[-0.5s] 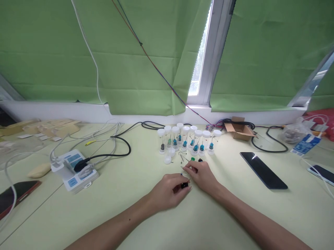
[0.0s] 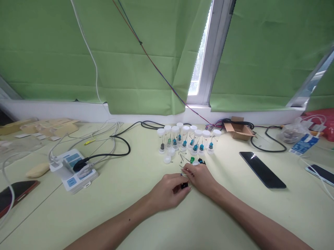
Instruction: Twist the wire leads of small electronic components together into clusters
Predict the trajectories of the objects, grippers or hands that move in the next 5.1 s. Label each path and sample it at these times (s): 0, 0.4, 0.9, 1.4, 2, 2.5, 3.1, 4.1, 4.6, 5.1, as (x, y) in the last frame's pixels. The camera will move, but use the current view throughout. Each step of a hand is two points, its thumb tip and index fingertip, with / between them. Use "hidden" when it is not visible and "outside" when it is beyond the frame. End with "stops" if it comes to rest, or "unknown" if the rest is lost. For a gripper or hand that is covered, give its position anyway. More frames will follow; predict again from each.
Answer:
black-hubbed needle component: (184, 185) (182, 176) (175, 168) (176, 166) (181, 174) (181, 174) (181, 173) (178, 169) stops
small black connector piece: hidden hidden hidden hidden (201, 161) (201, 161) (200, 161) (191, 165) (185, 167) (180, 170)
left hand: (187, 188)/(189, 191) (185, 178)/(188, 178) (179, 168)/(179, 166) (179, 169)/(179, 163) (180, 170)/(186, 172) (181, 170)/(185, 171) (181, 169)/(185, 172) (178, 165)/(179, 167) (178, 164)/(178, 167) (180, 166)/(178, 167)
right hand: (184, 169)/(186, 176) (189, 173)/(187, 176) (183, 171)/(187, 175) (196, 154)/(196, 159) (200, 154)/(205, 162) (200, 155)/(204, 163) (200, 155)/(205, 164) (200, 148)/(208, 160) (185, 162)/(188, 171) (183, 172)/(183, 175)

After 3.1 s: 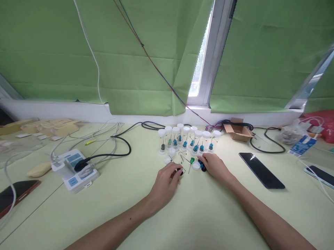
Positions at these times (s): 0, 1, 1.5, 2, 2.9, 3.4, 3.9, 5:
black-hubbed needle component: (181, 173) (178, 169) (177, 169) (177, 170) (174, 168) stops
small black connector piece: (200, 162) (191, 165) (185, 168) (181, 170) (181, 169) stops
left hand: (181, 170)/(186, 172) (178, 165)/(180, 167) stops
right hand: (200, 156)/(205, 165) (201, 149)/(208, 160) (186, 163)/(188, 171) (184, 172)/(183, 175) (183, 171)/(182, 172) (183, 175)/(181, 168) (184, 171)/(181, 169) (182, 169)/(182, 169)

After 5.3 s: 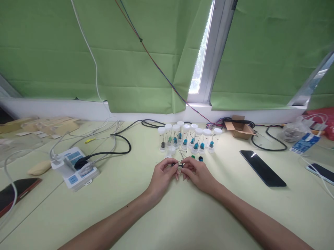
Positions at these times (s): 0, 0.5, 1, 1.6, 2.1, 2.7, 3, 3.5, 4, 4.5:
black-hubbed needle component: (173, 165) (174, 165) (176, 164) (179, 157) (176, 164) (177, 165) (178, 164) (177, 161) (177, 163) (179, 165)
left hand: (180, 164)/(178, 164) (180, 166)/(179, 165) (179, 166)/(182, 162) (174, 163)/(173, 161) (175, 159)/(173, 176) (176, 159)/(174, 175) (177, 160)/(175, 172) (176, 158)/(177, 169) (177, 158)/(178, 173) (178, 161)/(177, 178)
right hand: (182, 168)/(181, 166) (181, 167)/(180, 171) (182, 165)/(181, 168) (187, 161)/(185, 161) (183, 166)/(183, 164) (183, 164)/(183, 167) (185, 163)/(184, 166) (186, 161)/(185, 162) (185, 162)/(185, 164) (185, 161)/(187, 168)

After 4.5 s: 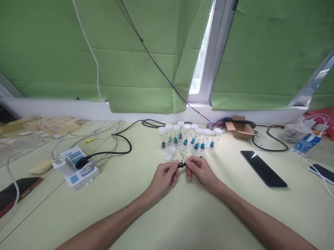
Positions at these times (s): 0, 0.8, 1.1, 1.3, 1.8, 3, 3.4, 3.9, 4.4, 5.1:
right hand: (185, 161)/(187, 168) (185, 163)/(184, 162) (186, 160)/(188, 170) (186, 158)/(188, 172) (187, 162)/(185, 165) (185, 163)/(185, 162) (185, 162)/(185, 164) (186, 159)/(188, 170) (184, 162)/(186, 166) (185, 163)/(185, 164)

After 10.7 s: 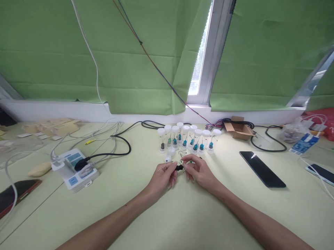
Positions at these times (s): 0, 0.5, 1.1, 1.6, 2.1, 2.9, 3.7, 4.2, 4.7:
right hand: (184, 164)/(182, 162) (183, 165)/(182, 164) (186, 160)/(182, 165) (184, 164)/(182, 164) (183, 165)/(182, 164) (182, 167)/(181, 165) (183, 165)/(183, 166) (184, 163)/(188, 173) (183, 165)/(182, 169)

